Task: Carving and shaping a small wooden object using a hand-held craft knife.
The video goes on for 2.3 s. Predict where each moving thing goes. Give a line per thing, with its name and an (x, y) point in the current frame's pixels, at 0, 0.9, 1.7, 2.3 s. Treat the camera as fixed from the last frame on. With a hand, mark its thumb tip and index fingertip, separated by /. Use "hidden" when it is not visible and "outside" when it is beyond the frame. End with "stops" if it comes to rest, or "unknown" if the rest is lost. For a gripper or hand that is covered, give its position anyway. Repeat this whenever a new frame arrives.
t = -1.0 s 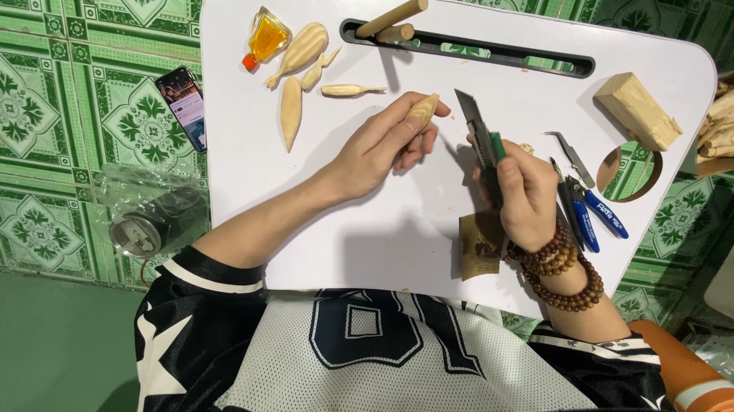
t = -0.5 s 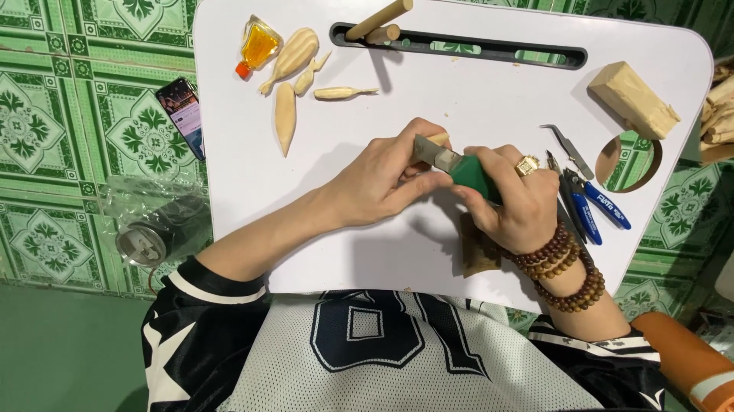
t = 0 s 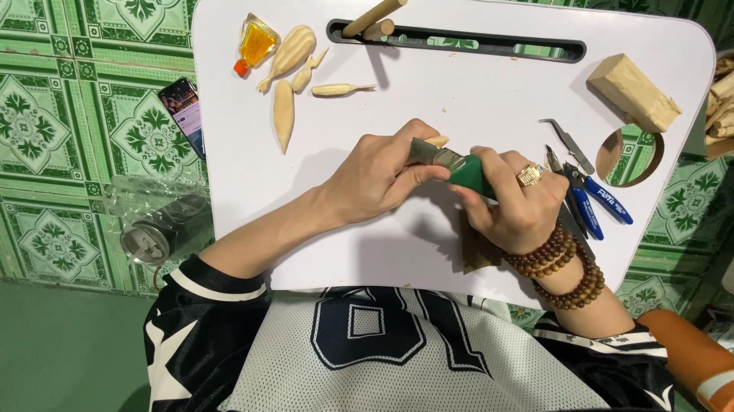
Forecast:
green craft knife: (460, 167) (463, 164) (463, 164) (472, 154)
left hand: (444, 169)/(438, 153) (444, 167)/(442, 146) (448, 163)/(450, 136) (440, 152)/(432, 146)
right hand: (456, 189)/(475, 150) (458, 186)/(473, 146) (460, 184)/(474, 147) (464, 177)/(485, 144)

